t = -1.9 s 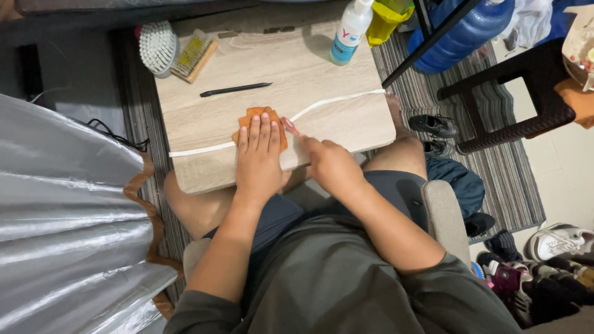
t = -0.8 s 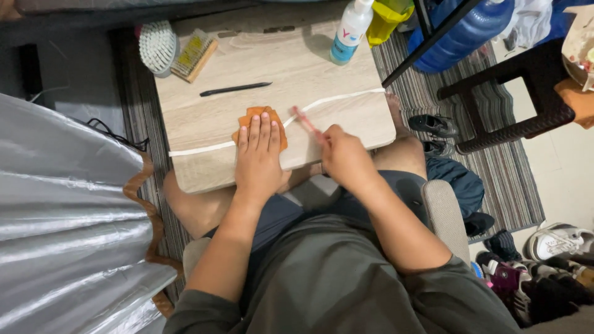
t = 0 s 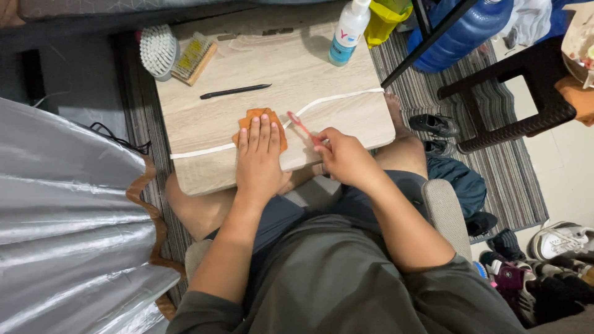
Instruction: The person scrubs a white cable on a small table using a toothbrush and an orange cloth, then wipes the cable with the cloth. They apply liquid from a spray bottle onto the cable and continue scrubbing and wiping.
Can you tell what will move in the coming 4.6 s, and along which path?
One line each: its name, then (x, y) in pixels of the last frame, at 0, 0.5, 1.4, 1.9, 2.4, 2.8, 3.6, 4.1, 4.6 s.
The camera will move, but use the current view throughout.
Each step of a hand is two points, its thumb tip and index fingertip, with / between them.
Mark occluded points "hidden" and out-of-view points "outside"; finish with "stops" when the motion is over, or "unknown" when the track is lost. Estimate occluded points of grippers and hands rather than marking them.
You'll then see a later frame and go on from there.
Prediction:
pink toothbrush: (304, 130) (304, 131) (320, 117) (310, 124) (302, 133) (305, 129) (301, 135) (309, 120) (321, 114)
right hand: (322, 149)/(320, 141) (322, 143)/(321, 150) (330, 129)/(341, 139) (321, 135)/(333, 144) (314, 141)/(324, 150) (318, 139)/(330, 146) (313, 142)/(321, 148) (318, 133)/(330, 139) (331, 124)/(340, 131)

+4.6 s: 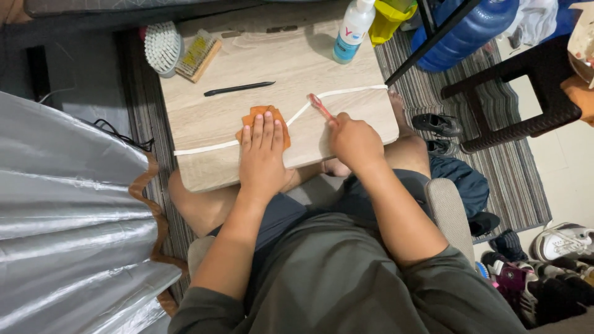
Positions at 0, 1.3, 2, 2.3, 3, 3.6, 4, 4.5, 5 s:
pink toothbrush: (324, 111) (325, 113) (333, 112) (301, 135) (299, 136) (314, 125) (317, 118) (302, 135) (331, 110)
right hand: (334, 122)/(343, 129) (335, 124)/(344, 132) (341, 123)/(350, 129) (312, 143)/(322, 149) (312, 145)/(319, 149) (324, 138)/(332, 143) (328, 129)/(338, 135) (312, 145)/(320, 149) (341, 124)/(348, 129)

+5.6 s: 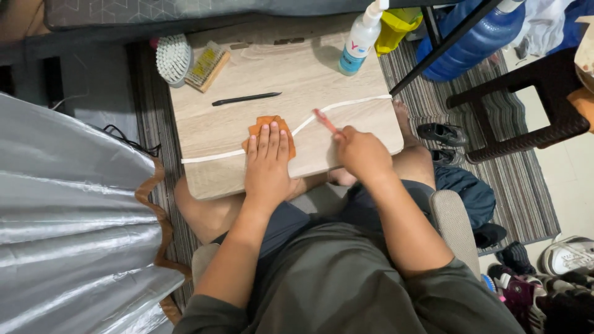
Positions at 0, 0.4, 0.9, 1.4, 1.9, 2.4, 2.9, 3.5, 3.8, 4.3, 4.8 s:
pink toothbrush: (329, 124) (317, 137) (328, 124) (327, 126) (314, 139) (312, 146) (324, 129) (321, 130) (316, 136) (310, 144) (333, 124)
right hand: (339, 135)/(348, 142) (328, 146)/(334, 150) (340, 136)/(348, 142) (338, 136)/(344, 142) (325, 149)/(333, 154) (324, 155)/(332, 158) (336, 141)/(344, 145) (331, 142)/(341, 148) (326, 146)/(337, 151) (320, 155)/(329, 158) (341, 137)/(351, 142)

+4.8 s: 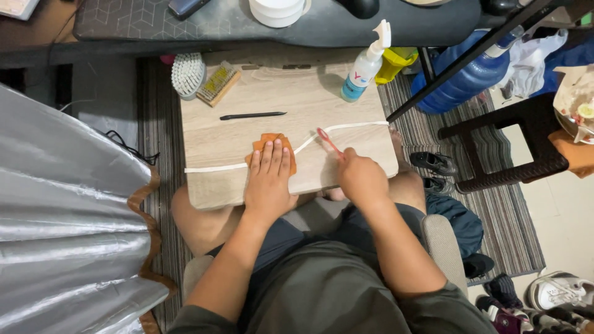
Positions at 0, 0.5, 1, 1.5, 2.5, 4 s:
pink toothbrush: (332, 146) (336, 149) (328, 150) (310, 159) (334, 149) (305, 163)
right hand: (339, 158)/(349, 164) (344, 161)/(353, 168) (337, 160)/(345, 166) (325, 173)/(330, 177) (342, 162)/(348, 169) (316, 176)/(318, 176)

